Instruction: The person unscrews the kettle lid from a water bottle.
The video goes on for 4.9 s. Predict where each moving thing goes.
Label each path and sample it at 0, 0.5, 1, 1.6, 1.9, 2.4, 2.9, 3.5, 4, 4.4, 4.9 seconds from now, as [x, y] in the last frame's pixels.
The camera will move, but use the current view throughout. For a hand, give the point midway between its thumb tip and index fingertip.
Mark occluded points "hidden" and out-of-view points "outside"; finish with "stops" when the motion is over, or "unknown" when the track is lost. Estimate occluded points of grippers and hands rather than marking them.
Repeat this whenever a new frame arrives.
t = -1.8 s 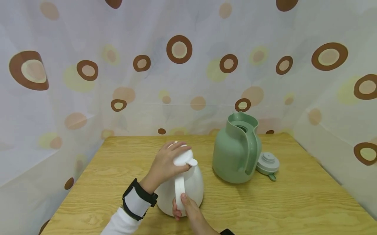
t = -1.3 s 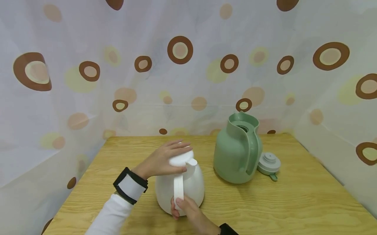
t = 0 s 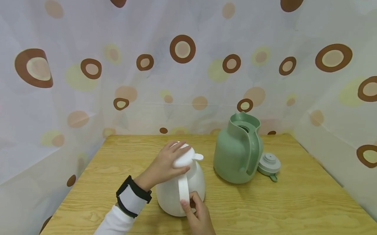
left hand: [195, 155] [196, 154] [193, 159] [196, 155] [191, 158] [192, 158] [192, 160] [192, 161] [194, 159] [189, 161] [193, 159]

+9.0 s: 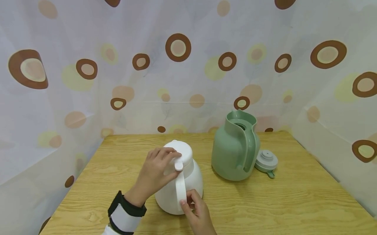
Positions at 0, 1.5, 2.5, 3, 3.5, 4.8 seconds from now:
white kettle lid: [178, 152] [178, 151] [178, 151] [176, 146] [134, 140] [136, 166]
white kettle: [179, 182] [179, 182] [180, 183] [179, 182] [178, 178] [177, 163]
left hand: [183, 161] [184, 159] [195, 150] [189, 141] [140, 130] [134, 156]
right hand: [185, 195] [185, 196] [186, 196] [185, 195] [182, 193] [180, 172]

